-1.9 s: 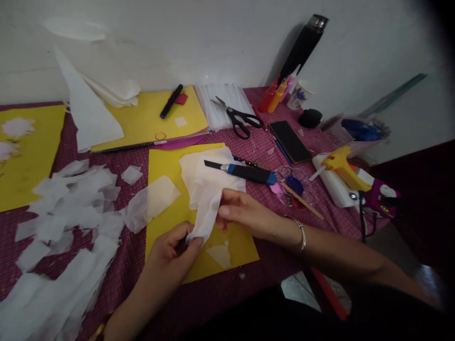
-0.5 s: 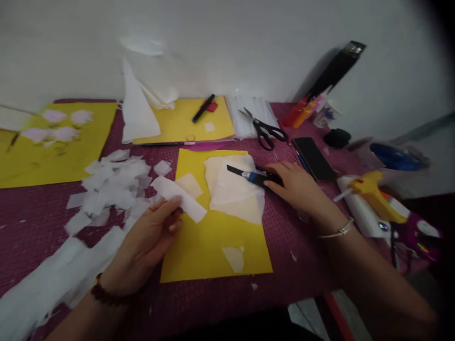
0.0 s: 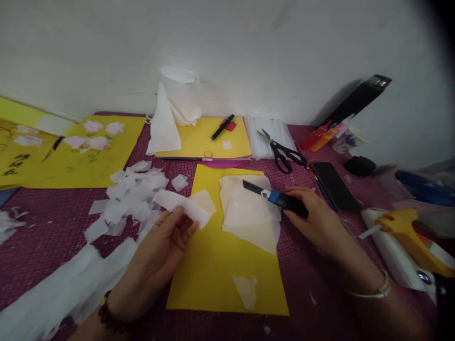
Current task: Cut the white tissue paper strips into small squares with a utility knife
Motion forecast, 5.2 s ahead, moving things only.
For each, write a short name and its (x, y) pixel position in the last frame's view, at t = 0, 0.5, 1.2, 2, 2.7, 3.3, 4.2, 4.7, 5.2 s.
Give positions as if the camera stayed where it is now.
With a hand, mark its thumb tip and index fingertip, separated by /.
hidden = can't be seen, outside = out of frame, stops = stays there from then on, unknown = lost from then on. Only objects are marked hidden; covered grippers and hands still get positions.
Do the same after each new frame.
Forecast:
blue and black utility knife: (276, 198) (253, 226) (253, 227) (250, 228) (246, 229) (246, 231) (250, 233) (248, 231) (255, 232)
white tissue paper strip: (183, 207) (182, 205) (182, 206) (193, 211) (191, 213) (185, 222) (184, 238) (181, 226) (189, 221)
left hand: (185, 212)/(181, 208) (188, 211)/(187, 206) (184, 210)/(184, 207) (196, 218)/(195, 214) (199, 216)/(198, 212) (214, 229)/(208, 219) (212, 235)/(206, 241) (209, 230)/(203, 249) (215, 243)/(213, 241)
right hand: (288, 210)/(285, 198) (272, 235)/(260, 223) (272, 237)/(262, 224) (269, 238)/(259, 226) (265, 239)/(256, 226) (264, 241)/(256, 228) (269, 240)/(261, 227) (267, 241)/(256, 226) (272, 241)/(261, 227)

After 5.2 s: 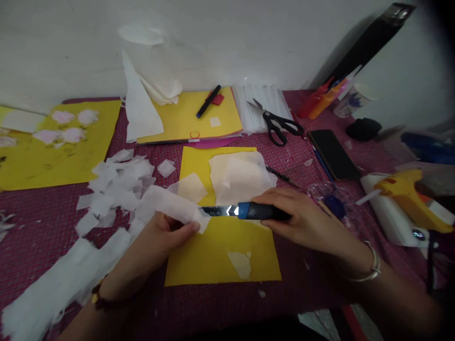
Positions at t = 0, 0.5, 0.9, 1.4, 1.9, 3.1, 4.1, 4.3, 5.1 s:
blue and black utility knife: (245, 210) (240, 218) (240, 214) (235, 214) (243, 213) (238, 212) stops
white tissue paper strip: (175, 207) (182, 217) (186, 201) (181, 207) (171, 211) (179, 210) (183, 212) (185, 218) (186, 208)
left hand: (205, 225)/(203, 223) (212, 229)/(211, 219) (208, 221)/(208, 217) (215, 220)/(215, 212) (163, 235)/(173, 188) (192, 212)/(184, 211) (203, 214)/(197, 210) (205, 218)/(197, 200) (205, 220)/(199, 217)
right hand: (264, 217)/(251, 205) (263, 222)/(247, 209) (263, 221)/(248, 209) (255, 226)/(242, 210) (262, 224)/(250, 207) (259, 221)/(246, 207) (259, 220)/(245, 207) (257, 223)/(242, 210) (260, 224)/(244, 211)

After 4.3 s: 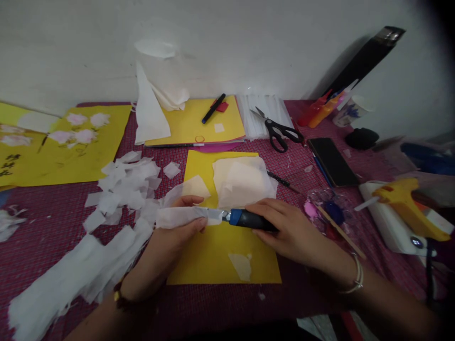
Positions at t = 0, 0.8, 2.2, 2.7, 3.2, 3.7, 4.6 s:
white tissue paper strip: (189, 217) (190, 208) (192, 214) (197, 210) (198, 211) (201, 212) (212, 222)
left hand: (209, 217)/(201, 201) (209, 220)/(203, 217) (212, 218)/(204, 214) (212, 225)/(208, 217) (216, 223)/(214, 218) (198, 205)/(205, 220) (220, 224)/(214, 241)

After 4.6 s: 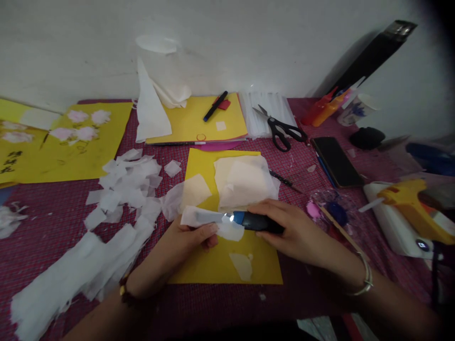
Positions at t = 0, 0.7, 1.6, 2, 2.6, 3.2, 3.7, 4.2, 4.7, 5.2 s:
blue and black utility knife: (239, 219) (240, 220) (237, 223) (240, 220) (240, 222) (237, 225) (267, 191) (281, 169) (283, 174) (283, 174)
white tissue paper strip: (213, 222) (213, 225) (214, 229) (213, 233) (215, 234) (218, 236) (212, 243) (204, 230) (197, 218) (184, 197)
left hand: (221, 224)/(214, 241) (220, 229)/(221, 226) (219, 226)/(219, 255) (216, 230)/(213, 263) (220, 232)/(216, 264) (225, 235)/(218, 268) (220, 253)/(212, 271) (211, 228)/(213, 218) (206, 216)/(207, 212) (188, 203)/(189, 196)
right hand: (260, 230)/(245, 214) (262, 230)/(246, 214) (257, 232)/(244, 215) (260, 231)/(246, 214) (261, 232)/(246, 216) (258, 236)/(243, 217) (282, 204)/(273, 187) (292, 183)/(289, 166) (300, 142)/(301, 128) (283, 139)/(292, 119)

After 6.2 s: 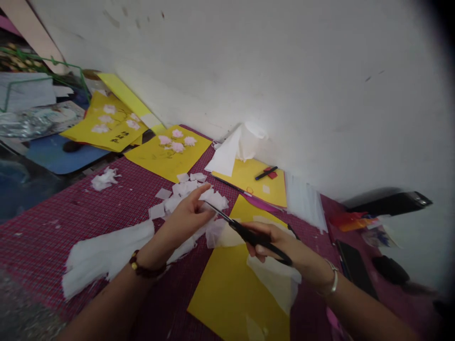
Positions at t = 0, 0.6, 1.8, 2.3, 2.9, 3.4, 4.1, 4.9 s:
black-handled scissors: (247, 233) (242, 219) (232, 222) (285, 201) (303, 205) stops
white tissue paper strip: (225, 234) (225, 234) (225, 234) (225, 234) (225, 234) (249, 266) (266, 269) (257, 269)
left hand: (217, 210)/(212, 186) (209, 205)/(205, 184) (201, 201)/(199, 178) (204, 201)/(205, 192) (224, 226)/(227, 208) (259, 261)/(255, 225) (257, 250)/(255, 260) (256, 262)/(248, 258)
right hand: (254, 254)/(234, 226) (251, 234)/(235, 220) (240, 242)/(229, 233) (287, 212)/(286, 200) (298, 219)/(296, 206) (278, 251)/(259, 224) (281, 276)/(274, 268) (279, 275)/(274, 273)

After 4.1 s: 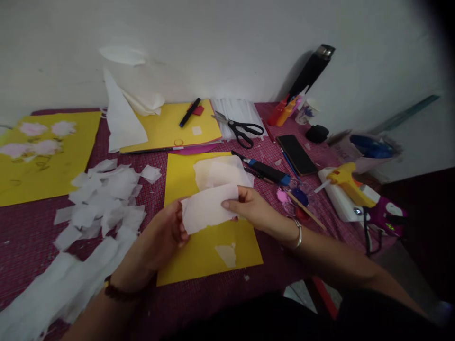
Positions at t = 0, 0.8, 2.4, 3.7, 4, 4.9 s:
blue and black utility knife: (263, 170) (263, 170) (263, 170) (264, 158) (248, 181) (226, 212)
white tissue paper strip: (210, 208) (206, 213) (201, 220) (159, 203) (159, 202) (154, 203)
left hand: (181, 203)/(194, 209) (192, 212)/(190, 211) (184, 213)/(187, 205) (175, 202)/(166, 204) (169, 199)/(164, 203) (166, 197)/(159, 203)
right hand: (220, 206)/(218, 201) (220, 205)/(220, 205) (223, 213)/(227, 220) (273, 167)/(269, 154) (261, 192)/(251, 174) (246, 220)/(225, 206)

